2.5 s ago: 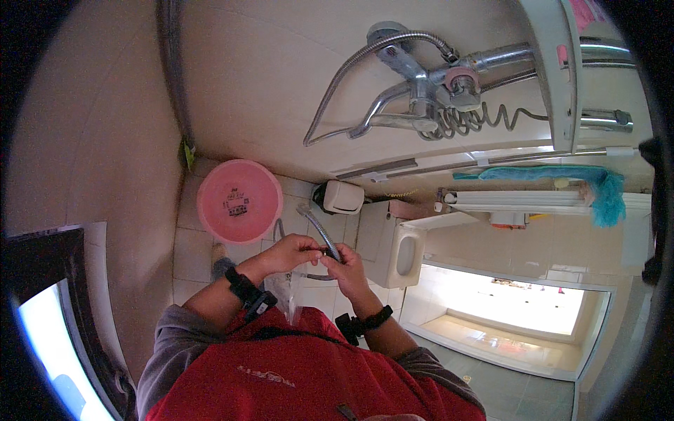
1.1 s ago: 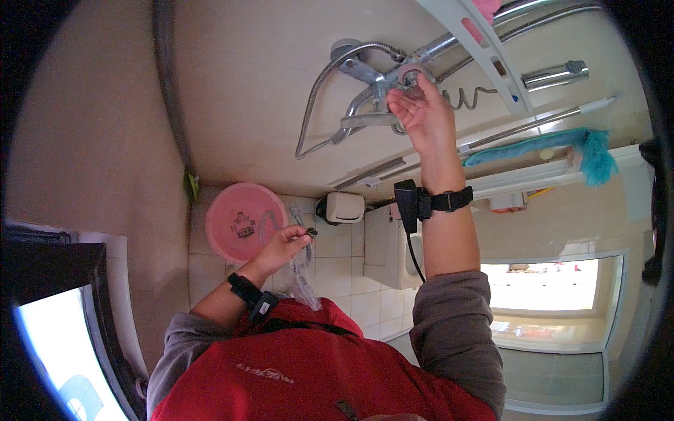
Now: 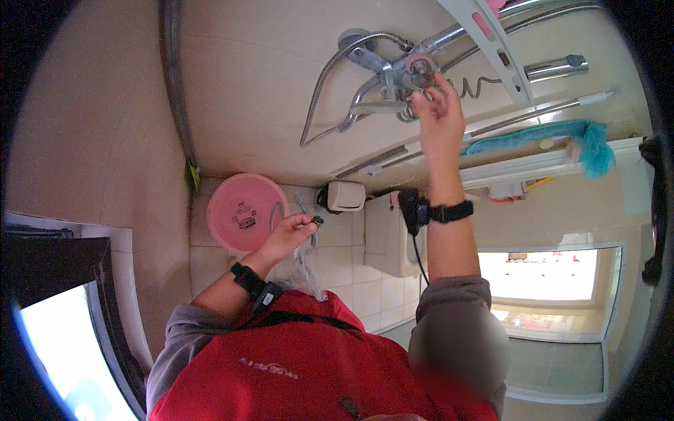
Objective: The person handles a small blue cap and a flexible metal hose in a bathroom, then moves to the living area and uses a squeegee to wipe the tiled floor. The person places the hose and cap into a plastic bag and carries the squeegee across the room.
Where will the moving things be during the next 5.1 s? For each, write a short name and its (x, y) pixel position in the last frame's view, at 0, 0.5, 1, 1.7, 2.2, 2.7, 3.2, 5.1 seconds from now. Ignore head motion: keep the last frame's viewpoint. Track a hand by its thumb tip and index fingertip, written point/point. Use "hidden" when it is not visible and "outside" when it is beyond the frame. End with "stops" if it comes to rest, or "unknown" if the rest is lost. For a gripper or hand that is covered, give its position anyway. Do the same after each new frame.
flexible metal shower hose: (289, 216) (318, 264) (381, 258) (395, 281) (405, 300) (430, 315) (403, 305) (377, 303)
clear printed plastic bag: (305, 269) (310, 286) (358, 294) (326, 306) (317, 311) (348, 303) (309, 269) (337, 320)
left hand: (315, 226)/(317, 229) (336, 243)/(338, 242) (373, 251)/(367, 253) (324, 262)/(323, 265) (332, 276)/(328, 281) (339, 260)/(352, 269) (303, 233)/(311, 236) (331, 268)/(347, 270)
right hand: (418, 97)/(427, 87) (332, 236)/(322, 235) (401, 238)/(392, 229) (478, 251)/(474, 241) (551, 286)/(555, 276) (559, 332)/(559, 330) (506, 342)/(505, 336) (436, 295)/(433, 292)

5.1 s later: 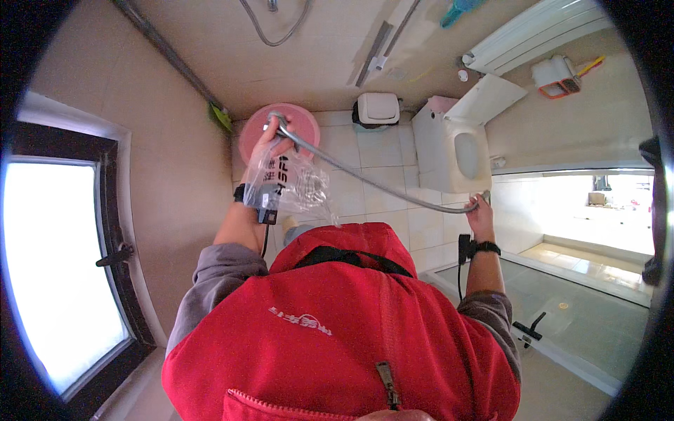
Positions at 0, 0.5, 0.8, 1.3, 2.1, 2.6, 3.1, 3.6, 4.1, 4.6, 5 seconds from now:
flexible metal shower hose: (374, 184) (337, 142) (337, 147) (333, 128) (382, 128) (410, 152) (386, 150) (374, 156) (361, 145) stops
clear printed plastic bag: (293, 185) (326, 203) (334, 190) (351, 190) (350, 203) (329, 164) (339, 144) (373, 161) (362, 140) (364, 139) (365, 128)
left hand: (269, 117)/(291, 119) (324, 133)/(343, 143) (322, 130)/(336, 137) (337, 130)/(341, 128) (345, 159)/(349, 141) (314, 152)/(319, 142) (323, 144)/(325, 141) (356, 152)/(369, 154) (352, 134)/(356, 137) (354, 123)/(360, 126) (360, 124)/(367, 128)
right hand: (479, 195)/(475, 193) (363, 128)/(358, 116) (391, 155)/(383, 150) (399, 157)/(377, 160) (393, 131)/(389, 134) (426, 155)/(424, 148) (410, 149)/(403, 141) (392, 152)/(383, 141) (379, 153)/(380, 139) (356, 164)/(376, 121) (343, 176)/(385, 119)

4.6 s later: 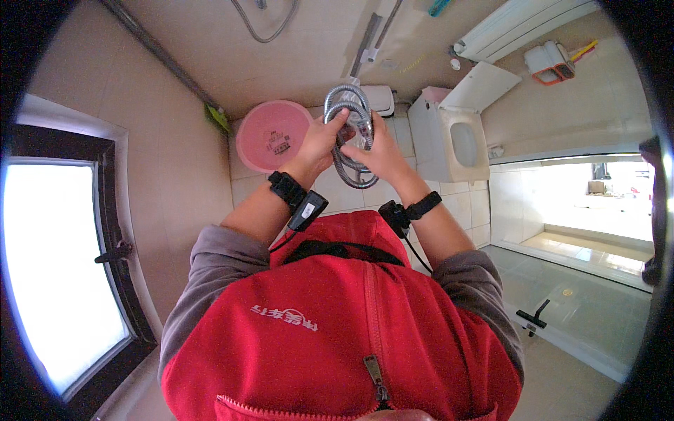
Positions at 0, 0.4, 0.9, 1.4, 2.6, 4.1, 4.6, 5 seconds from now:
flexible metal shower hose: (352, 135) (352, 136) (348, 139) (357, 138) (373, 140) (403, 177) (378, 189) (371, 176)
clear printed plastic bag: (356, 126) (356, 115) (348, 114) (358, 112) (370, 116) (365, 120) (335, 115) (345, 99)
left hand: (345, 111)/(351, 114) (351, 111)/(358, 116) (346, 120)/(353, 122) (355, 123)/(357, 123) (371, 115)/(374, 128) (380, 148)/(388, 132) (385, 151)/(383, 145) (354, 158)/(360, 152)
right hand: (348, 151)/(367, 108) (337, 164)/(376, 105) (333, 167)/(373, 111) (343, 155)/(368, 117) (370, 138)/(368, 134) (406, 158)/(407, 159) (374, 160)/(371, 157) (387, 143)/(370, 150)

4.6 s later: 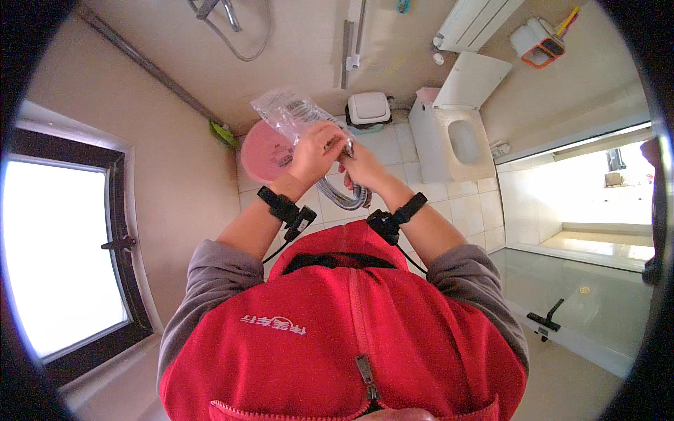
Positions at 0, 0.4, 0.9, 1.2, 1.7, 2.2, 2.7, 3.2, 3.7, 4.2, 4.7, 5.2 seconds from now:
flexible metal shower hose: (345, 183) (334, 170) (328, 155) (325, 152) (321, 160) (320, 167) (328, 162) (325, 158) (330, 153) (323, 157) (324, 168) (317, 179)
clear printed plastic bag: (292, 116) (298, 100) (279, 92) (293, 109) (290, 137) (285, 150) (277, 155) (274, 145) (298, 139) (282, 152) (285, 156) (280, 170)
left hand: (342, 143)/(341, 138) (313, 153)/(317, 146) (298, 139)/(287, 131) (297, 138)/(309, 130) (299, 144)/(311, 140) (301, 148)/(315, 150) (302, 158)/(305, 172) (302, 163)/(298, 153) (300, 162)/(298, 160) (309, 169)/(302, 154) (302, 168)/(297, 168) (305, 172)/(304, 170)
right hand: (337, 154)/(338, 153) (346, 136)/(333, 146) (349, 122)/(328, 136) (346, 112)/(327, 132) (343, 122)/(327, 137) (330, 142)/(321, 143) (334, 140)/(330, 145) (335, 133)/(331, 139) (345, 131)/(345, 134) (340, 136)/(331, 140) (329, 150)/(327, 152) (321, 156)/(315, 159)

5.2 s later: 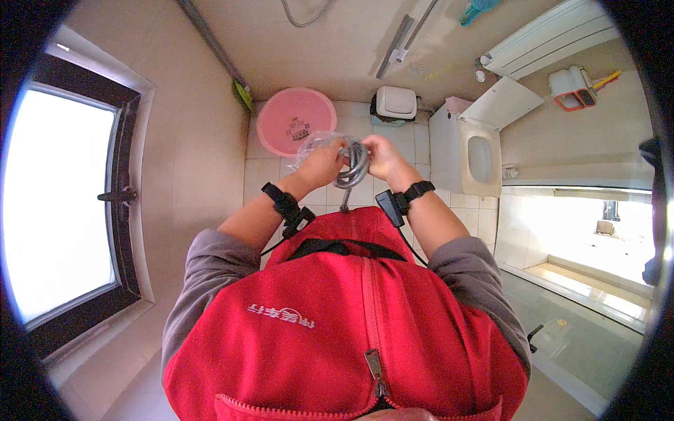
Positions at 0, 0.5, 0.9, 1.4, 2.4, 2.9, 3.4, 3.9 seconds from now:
flexible metal shower hose: (352, 164) (347, 163) (340, 161) (344, 148) (355, 143) (353, 127) (335, 168) (338, 153)
clear printed plastic bag: (318, 146) (311, 148) (336, 152) (339, 145) (352, 135) (349, 131) (335, 158) (342, 142)
left hand: (345, 155)/(344, 152) (348, 145)/(344, 148) (336, 127)/(338, 133) (333, 128)/(334, 134) (342, 151)/(338, 147) (343, 151)/(338, 148) (337, 141)/(334, 141) (334, 134)/(333, 134)
right hand: (361, 142)/(353, 143) (357, 144)/(347, 141) (354, 161)/(356, 151) (366, 157)/(364, 164) (368, 128)/(364, 130) (357, 133)/(360, 128) (345, 166)/(351, 163) (354, 138)/(361, 134)

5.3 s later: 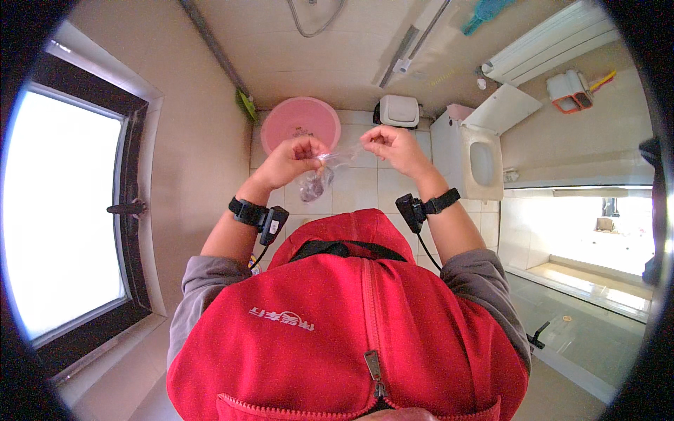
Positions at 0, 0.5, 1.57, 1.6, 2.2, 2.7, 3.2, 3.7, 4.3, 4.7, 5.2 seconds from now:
flexible metal shower hose: (314, 184) (328, 159) (408, 151) (409, 153) (403, 109) (386, 72) (373, 62) (313, 67) (297, 92) (318, 97) (427, 151)
clear printed plastic bag: (324, 172) (316, 156) (406, 145) (408, 147) (398, 105) (388, 70) (374, 58) (324, 58) (303, 87) (333, 95) (433, 148)
long-handled metal floor squeegee: (425, 32) (425, 32) (425, 32) (425, 32) (425, 32) (425, 32) (425, 32) (425, 32) outside (504, 165) (471, 318)
left hand: (319, 165)/(326, 155) (299, 157)/(301, 142) (380, 136)/(379, 133) (381, 135)/(380, 133) (374, 94)/(377, 90) (375, 63)/(375, 62) (347, 53)/(347, 52) (326, 52)/(323, 55) (306, 75)/(300, 81) (333, 94)/(326, 94) (441, 142)/(430, 134)
right hand: (367, 146)/(364, 143) (337, 150)/(342, 146) (431, 141)/(433, 140) (434, 140)/(436, 139) (421, 111)/(424, 113) (406, 70)/(408, 73) (396, 48)/(398, 52) outside outside (517, 137)/(512, 141) (508, 306)/(498, 311)

